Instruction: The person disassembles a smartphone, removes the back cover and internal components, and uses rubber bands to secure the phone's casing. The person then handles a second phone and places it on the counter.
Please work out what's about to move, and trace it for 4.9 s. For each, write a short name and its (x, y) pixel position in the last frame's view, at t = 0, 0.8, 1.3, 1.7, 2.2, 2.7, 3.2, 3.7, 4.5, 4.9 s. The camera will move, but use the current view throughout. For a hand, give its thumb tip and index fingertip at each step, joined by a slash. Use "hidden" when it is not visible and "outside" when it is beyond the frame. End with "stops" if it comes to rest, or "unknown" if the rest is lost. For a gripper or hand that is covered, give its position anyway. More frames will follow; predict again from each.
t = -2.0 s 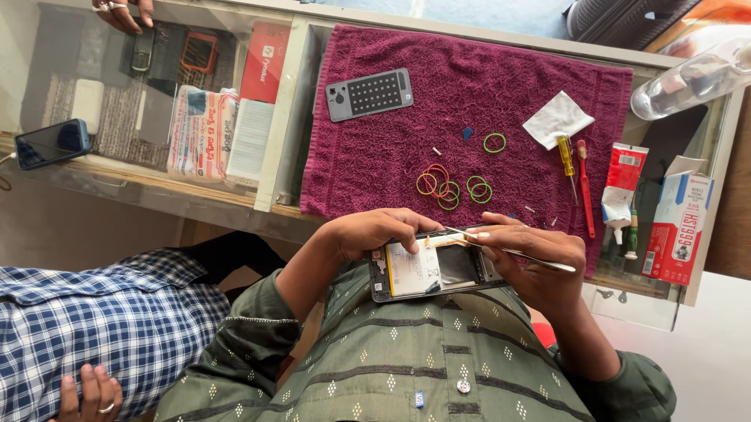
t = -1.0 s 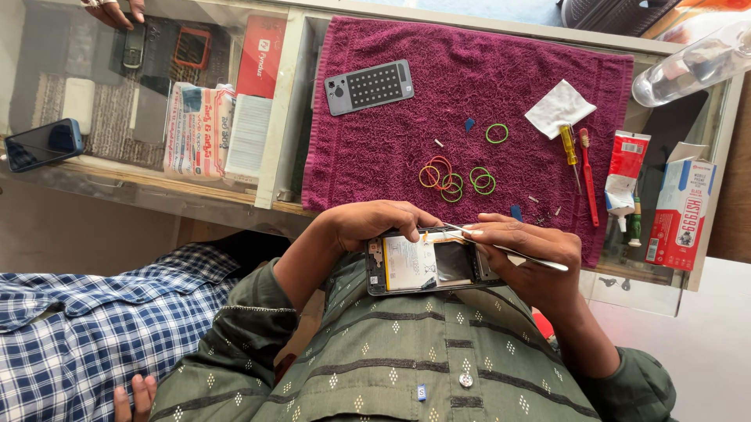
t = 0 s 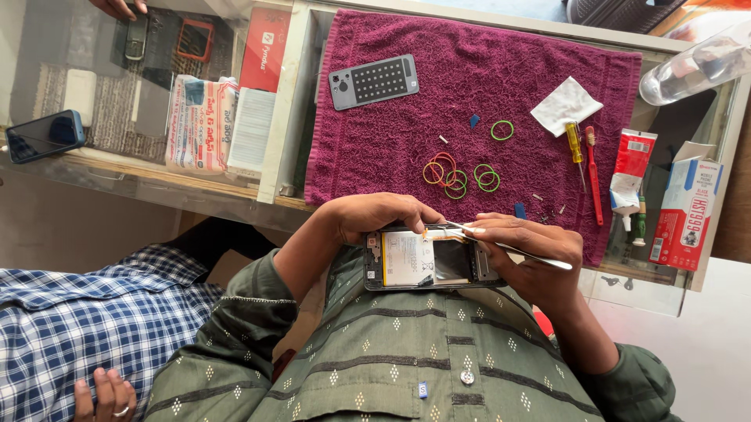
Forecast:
metal tweezers: (509, 246) (510, 248) (511, 247) (516, 251) (512, 251) (508, 253) (509, 265) (566, 257) (532, 233) (538, 207)
left hand: (417, 225)/(443, 227) (419, 225)/(448, 229) (421, 224)/(448, 227) (420, 225)/(446, 226) (421, 231)/(441, 226) (423, 226)/(442, 234) (430, 234)/(446, 243) (432, 243)/(443, 250) (442, 249)/(446, 249) (430, 218)/(436, 235)
right hand: (480, 239)/(475, 228) (479, 241)/(476, 230) (478, 239)/(478, 228) (481, 239)/(484, 233) (479, 240)/(476, 231) (475, 239)/(476, 232) (478, 251)/(476, 239) (555, 248)/(546, 243) (484, 239)/(483, 242) (494, 213)/(489, 221)

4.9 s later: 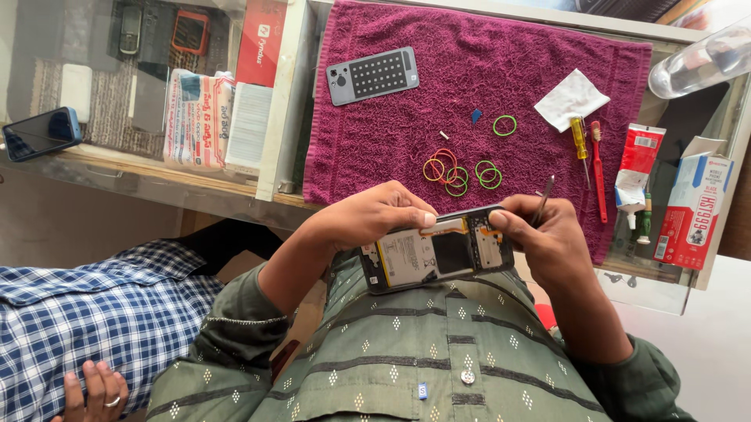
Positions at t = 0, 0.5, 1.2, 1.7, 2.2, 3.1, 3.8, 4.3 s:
opened smartphone with exposed battery: (437, 250) (444, 218) (441, 205) (387, 191) (405, 185) (428, 182) stops
black plastic phone midframe: (447, 249) (452, 213) (445, 199) (422, 191) (400, 185) (428, 176) stops
metal tweezers: (541, 207) (545, 190) (545, 156) (531, 156) (518, 170) (498, 190) (497, 189) (477, 194)
left hand: (430, 220)/(436, 237) (431, 189)/(446, 202) (433, 152)/(447, 181) (404, 172)/(401, 187) (406, 146)/(416, 167) (374, 119)/(454, 120) (367, 130)/(448, 120) (372, 130)/(443, 124)
right hand: (495, 215)/(491, 222) (500, 194)/(492, 200) (494, 163)/(483, 168) (486, 163)/(475, 158) (472, 172)/(463, 171) (461, 193)/(452, 201) (461, 189)/(459, 194) (455, 186)/(465, 188)

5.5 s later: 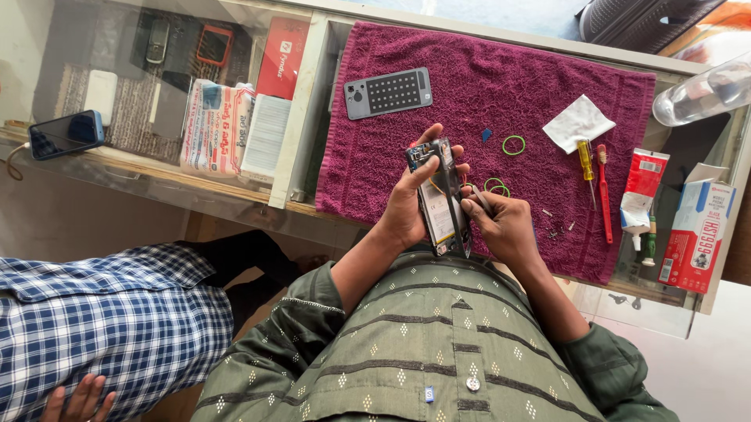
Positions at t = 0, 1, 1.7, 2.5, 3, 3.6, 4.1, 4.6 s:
black plastic phone midframe: (453, 197) (453, 201) (442, 200) (444, 202) (447, 200) (470, 181) (540, 173) (539, 169)
metal tweezers: (486, 205) (479, 171) (453, 150) (457, 149) (466, 152) (504, 160) (577, 143) (572, 152)
left hand: (432, 158)/(437, 128) (432, 158)/(442, 139) (423, 151)/(445, 138) (430, 154)/(448, 140) (430, 153)/(449, 140) (424, 150)/(445, 135) (429, 156)/(453, 141) (434, 158)/(458, 150)
right hand: (466, 201)/(465, 203) (446, 180)/(457, 153) (440, 182)/(438, 146) (443, 184)/(445, 148) (440, 184)/(445, 144) (487, 164)/(489, 171) (560, 141)/(556, 149) (570, 161)/(585, 151)

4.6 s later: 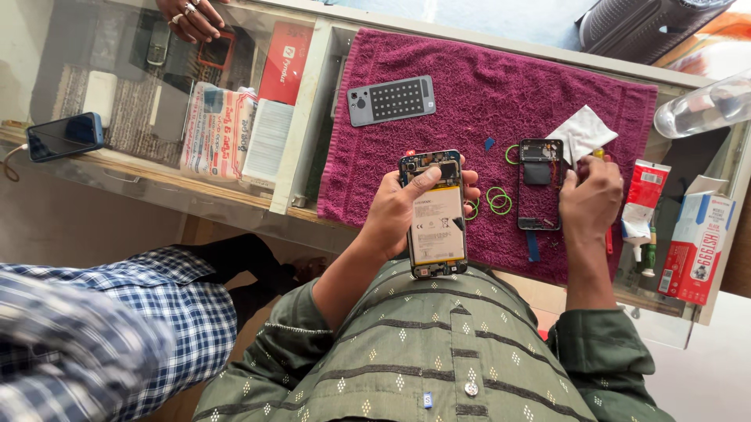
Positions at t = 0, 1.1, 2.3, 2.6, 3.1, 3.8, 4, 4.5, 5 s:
opened smartphone with exposed battery: (434, 213) (448, 198) (443, 220) (443, 222) (441, 220) (451, 216) (451, 217) (448, 232) (445, 246)
left hand: (436, 169)/(460, 161) (458, 196)/(465, 166) (446, 186)/(458, 144) (448, 187)/(460, 155) (445, 183)/(461, 154) (448, 194)/(457, 187) (449, 200)/(459, 197) (426, 172)/(459, 166) (424, 189)/(437, 191)
right hand: (571, 171)/(586, 161) (472, 194)/(462, 160) (462, 203)/(454, 179) (461, 200)/(454, 186) (457, 193)/(450, 182) (470, 171)/(461, 175) (470, 173)/(462, 174) (472, 178)/(452, 174) (462, 194)/(453, 194)

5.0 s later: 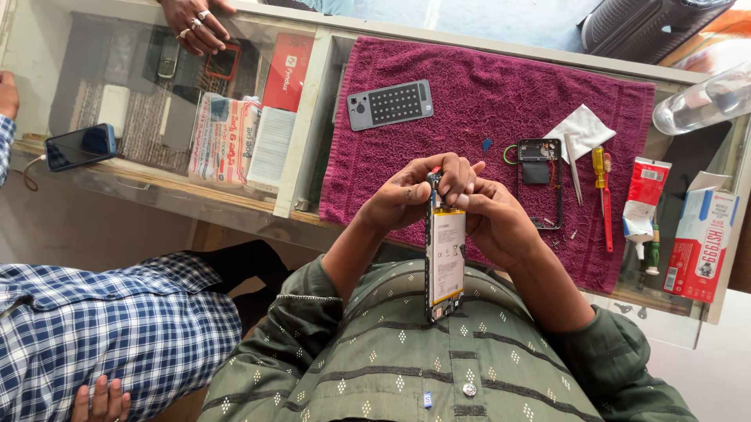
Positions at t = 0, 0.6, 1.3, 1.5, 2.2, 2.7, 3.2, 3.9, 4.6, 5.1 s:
opened smartphone with exposed battery: (446, 246) (443, 252) (439, 253) (443, 254) (460, 244) (461, 248) (465, 258) (470, 289) (479, 299) (490, 290)
left hand: (424, 188)/(438, 191) (419, 202)/(435, 204) (417, 210)/(430, 208) (426, 204)/(434, 208) (462, 185)/(459, 195) (468, 186)/(463, 197) (469, 198)/(467, 208) (480, 233)/(475, 237) (492, 242)/(485, 247) (508, 232)/(500, 236)
right hand: (463, 195)/(454, 195) (429, 245)/(447, 210) (428, 247)/(440, 218) (450, 235)/(477, 185) (469, 240)/(440, 194) (473, 245)/(439, 194) (472, 254)/(444, 203) (481, 285)/(449, 227) (491, 297)/(458, 236) (503, 287)/(470, 224)

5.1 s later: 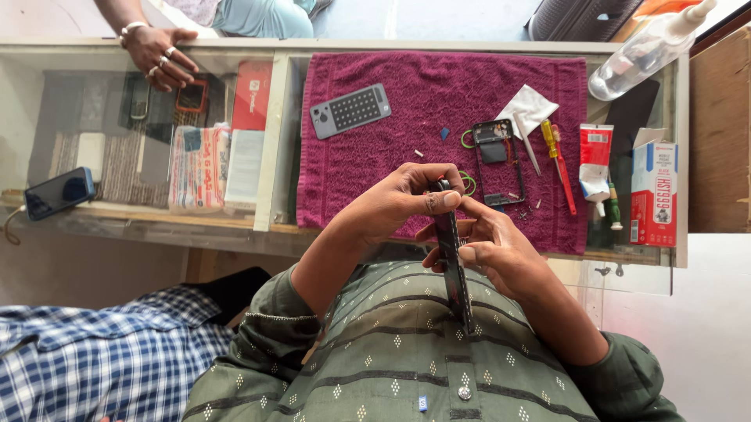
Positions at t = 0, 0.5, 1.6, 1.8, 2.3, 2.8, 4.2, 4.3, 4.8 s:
opened smartphone with exposed battery: (454, 258) (443, 229) (439, 222) stops
left hand: (456, 197)/(454, 206) (444, 166)/(444, 179) (436, 159)/(436, 175) stops
right hand: (463, 252)/(433, 203) (454, 221)/(426, 183) (448, 214)/(420, 182) (447, 216)/(419, 183) (450, 212)/(420, 180) (447, 215)/(422, 180) (449, 217)/(419, 182) (449, 217)/(420, 181) (448, 210)/(420, 174)

